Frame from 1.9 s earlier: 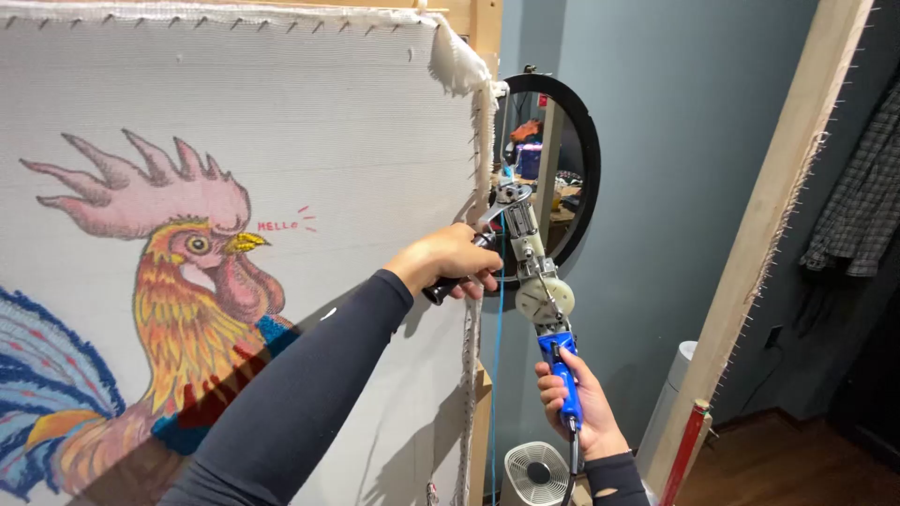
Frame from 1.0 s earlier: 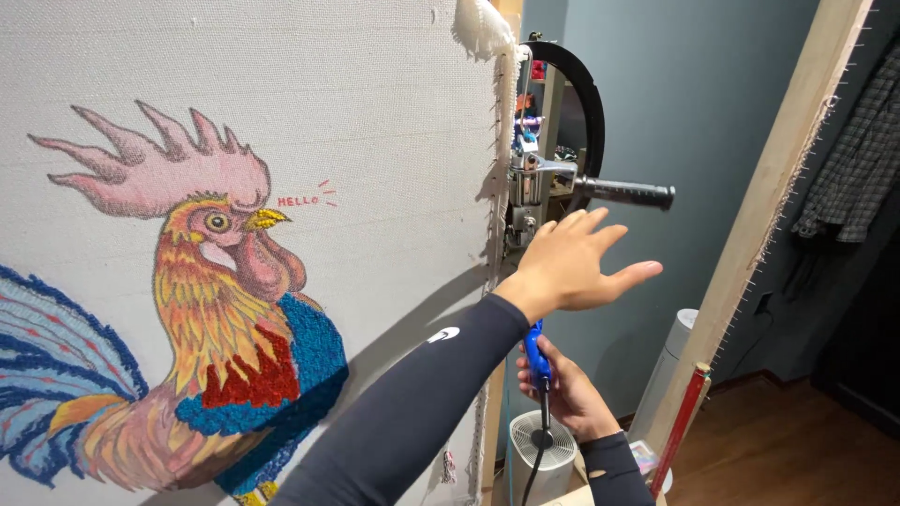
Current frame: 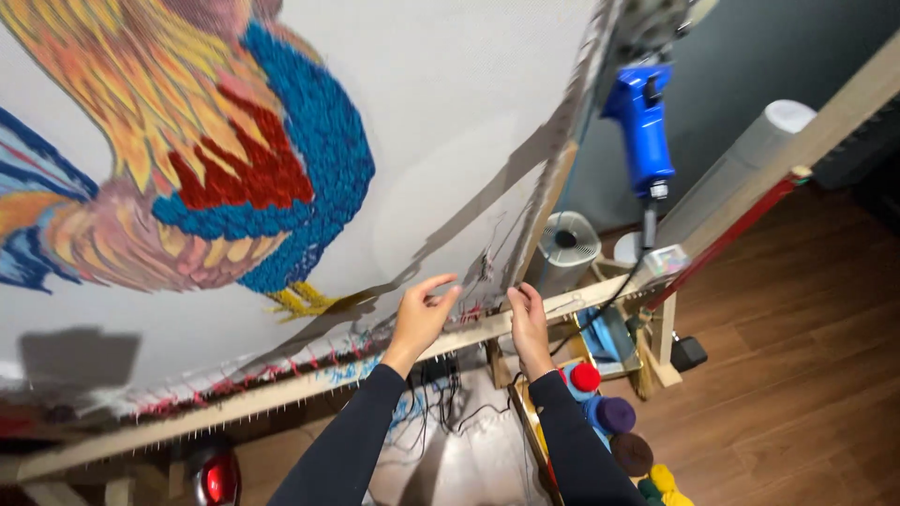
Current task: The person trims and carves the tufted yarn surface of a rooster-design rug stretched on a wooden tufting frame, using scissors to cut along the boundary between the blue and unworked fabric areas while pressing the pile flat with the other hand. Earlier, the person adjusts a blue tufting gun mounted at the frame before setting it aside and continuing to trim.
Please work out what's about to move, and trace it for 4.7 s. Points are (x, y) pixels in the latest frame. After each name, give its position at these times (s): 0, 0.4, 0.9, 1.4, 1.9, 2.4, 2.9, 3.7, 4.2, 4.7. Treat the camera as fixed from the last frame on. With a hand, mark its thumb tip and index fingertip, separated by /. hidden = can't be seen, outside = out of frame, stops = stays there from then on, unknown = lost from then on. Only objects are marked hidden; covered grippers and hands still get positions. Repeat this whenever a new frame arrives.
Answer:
small silver scissors: (562, 305) (562, 305) (562, 305) (545, 242) (423, 297) (286, 308) hidden hidden hidden hidden
left hand: (456, 290)/(457, 280) (406, 310)/(396, 291) (380, 310)/(379, 303) (375, 306)/(377, 303) (385, 314)/(381, 302) (350, 328)/(355, 320) (234, 295)/(248, 285) (226, 295)/(242, 284) (224, 290)/(237, 284) (217, 292)/(234, 277)
right hand: (513, 292)/(517, 284) (498, 320)/(518, 314) (542, 257)/(557, 254) (559, 264)/(561, 267) (443, 315)/(438, 319) (382, 310)/(368, 316) (363, 263)/(346, 297) (368, 269)/(317, 338) (280, 295)/(262, 282) (287, 290)/(268, 282)

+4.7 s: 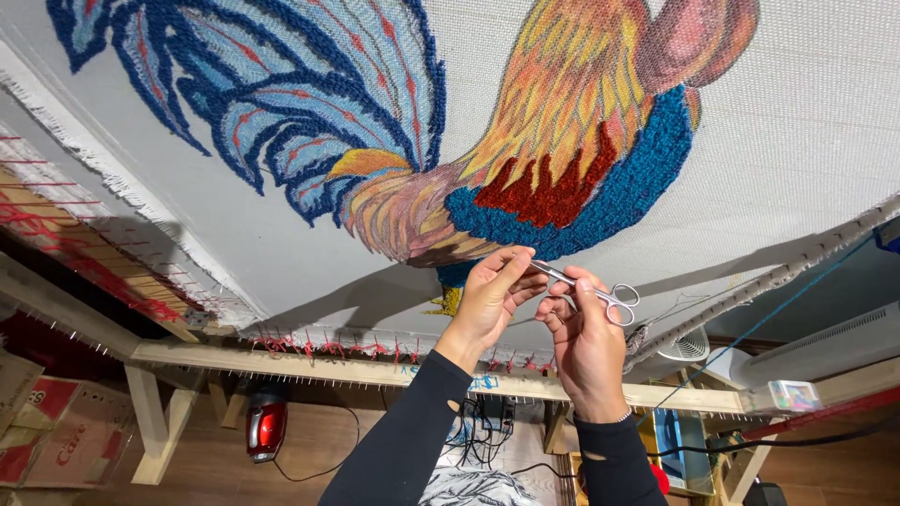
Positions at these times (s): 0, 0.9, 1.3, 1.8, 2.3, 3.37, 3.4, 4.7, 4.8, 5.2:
small silver scissors: (586, 288) (584, 292) (586, 289) (584, 291) (586, 294) (594, 294) (594, 294) (646, 284) (640, 276) (613, 275)
left hand: (518, 259)/(527, 253) (517, 260)/(532, 260) (516, 261)/(530, 261) (515, 262)/(531, 262) (520, 265)/(534, 265) (526, 264)/(540, 265) (526, 265)/(540, 265) (484, 250)/(506, 264) (489, 238)/(503, 239) (467, 244)/(474, 232)
right hand: (589, 283)/(569, 270) (589, 289)/(570, 276) (591, 286)/(571, 274) (591, 287)/(571, 276) (594, 290)/(574, 278) (603, 290)/(582, 279) (603, 290)/(582, 279) (649, 277)/(636, 276) (643, 270)/(629, 273) (620, 265)/(596, 273)

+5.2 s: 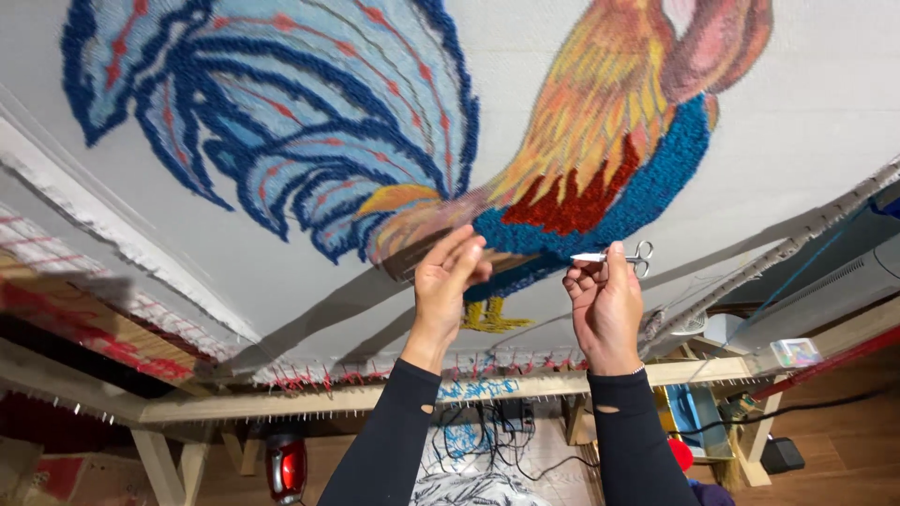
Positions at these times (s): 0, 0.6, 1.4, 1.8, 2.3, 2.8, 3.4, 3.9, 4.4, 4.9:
small silver scissors: (616, 259) (594, 279) (654, 302) (645, 285) (636, 268) (619, 282) (593, 321) (538, 328) (531, 318) (531, 315)
left hand: (471, 250)/(475, 236) (455, 247)/(471, 261) (448, 270)/(445, 268) (488, 285)/(478, 275) (495, 291)/(491, 263) (489, 274)/(489, 246) (496, 291)/(487, 258) (494, 285)/(488, 263) (492, 281)/(487, 259) (490, 274)/(484, 253)
right hand: (622, 248)/(600, 259) (594, 269)/(585, 274) (626, 297)/(615, 298) (609, 290)/(614, 281) (596, 262)/(601, 251) (592, 264)/(599, 257) (565, 297)/(576, 292) (514, 306)/(519, 302) (506, 296)/(511, 293) (504, 293)/(508, 289)

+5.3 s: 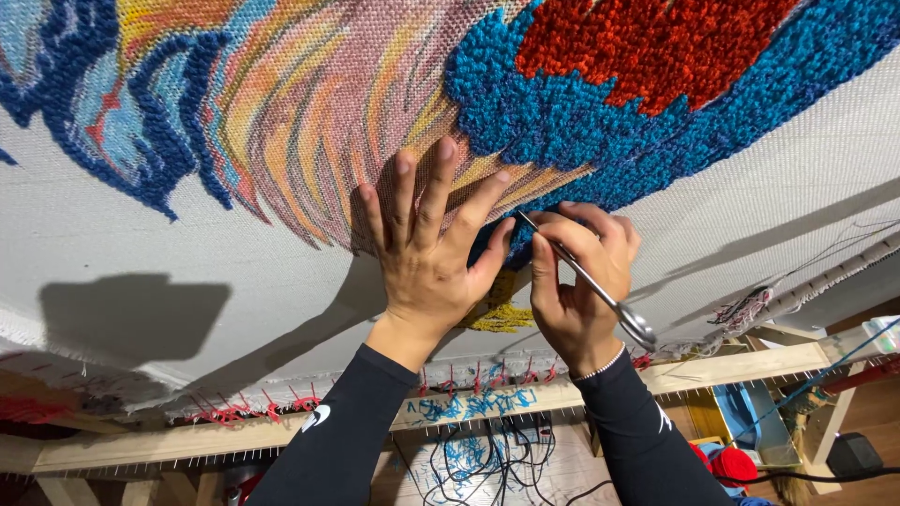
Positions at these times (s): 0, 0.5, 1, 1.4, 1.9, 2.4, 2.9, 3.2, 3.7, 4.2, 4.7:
small silver scissors: (588, 280) (576, 285) (591, 287) (573, 294) (599, 290) (568, 297) (593, 293) (572, 297) (593, 288) (607, 293) (588, 312)
left hand: (511, 216)/(505, 171) (504, 222)/(513, 184) (506, 226)/(514, 196) (503, 229)/(515, 194) (509, 228)/(512, 194) (501, 227)/(514, 188) (507, 230)/(515, 192) (502, 232)/(516, 189) (510, 228)/(516, 190) (509, 234)/(520, 192) (508, 239)/(521, 197)
right hand: (534, 235)/(542, 229) (528, 228)/(531, 215) (531, 239)/(540, 230) (524, 235)/(527, 224) (542, 245)/(548, 237) (520, 237)/(523, 225) (535, 240)/(540, 234) (525, 236)/(526, 224) (536, 234)/(541, 226) (552, 240)/(558, 234) (536, 245)/(543, 233)

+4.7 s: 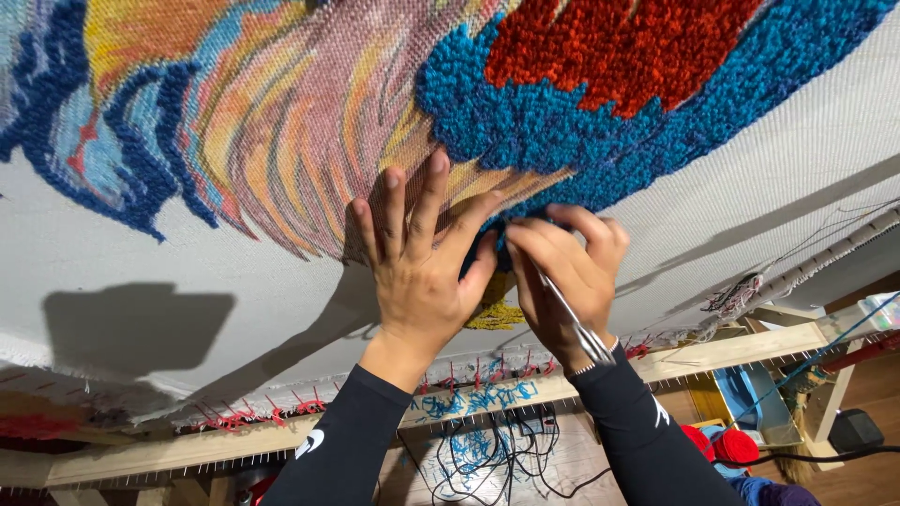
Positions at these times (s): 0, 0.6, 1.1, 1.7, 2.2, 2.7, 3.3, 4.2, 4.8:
small silver scissors: (565, 306) (577, 309) (594, 308) (618, 327) (594, 327) (577, 325) (595, 322) (591, 317) (603, 321)
left hand: (484, 235)/(493, 192) (494, 237)/(500, 197) (503, 240)/(511, 199) (520, 266)/(530, 235) (511, 254)/(528, 210) stops
right hand: (511, 240)/(515, 228) (519, 253)/(529, 244) (538, 253)/(548, 248) (568, 275)/(577, 271) (550, 273)/(559, 264) (535, 256)/(541, 245) (548, 269)/(555, 256) stops

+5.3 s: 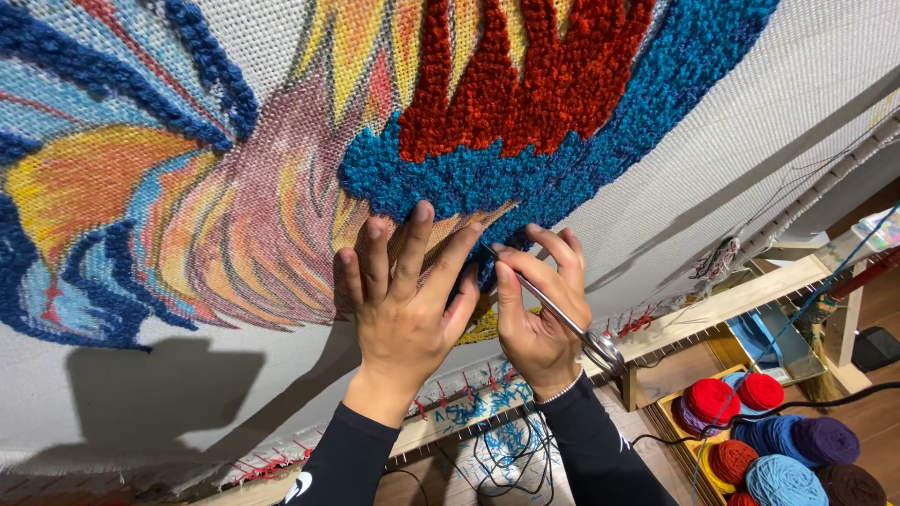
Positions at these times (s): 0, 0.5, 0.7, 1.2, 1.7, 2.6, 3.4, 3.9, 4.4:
small silver scissors: (560, 313) (570, 317) (568, 314) (573, 310) (545, 316) (556, 302) (572, 297) (582, 294) (591, 296)
right hand: (501, 265)/(502, 255) (517, 270)/(515, 258) (511, 266)/(512, 256) (514, 266)/(512, 257) (491, 258)/(494, 248) (499, 255)/(497, 246) (510, 258)/(506, 249) (516, 260)/(517, 251) (524, 263)/(522, 254)

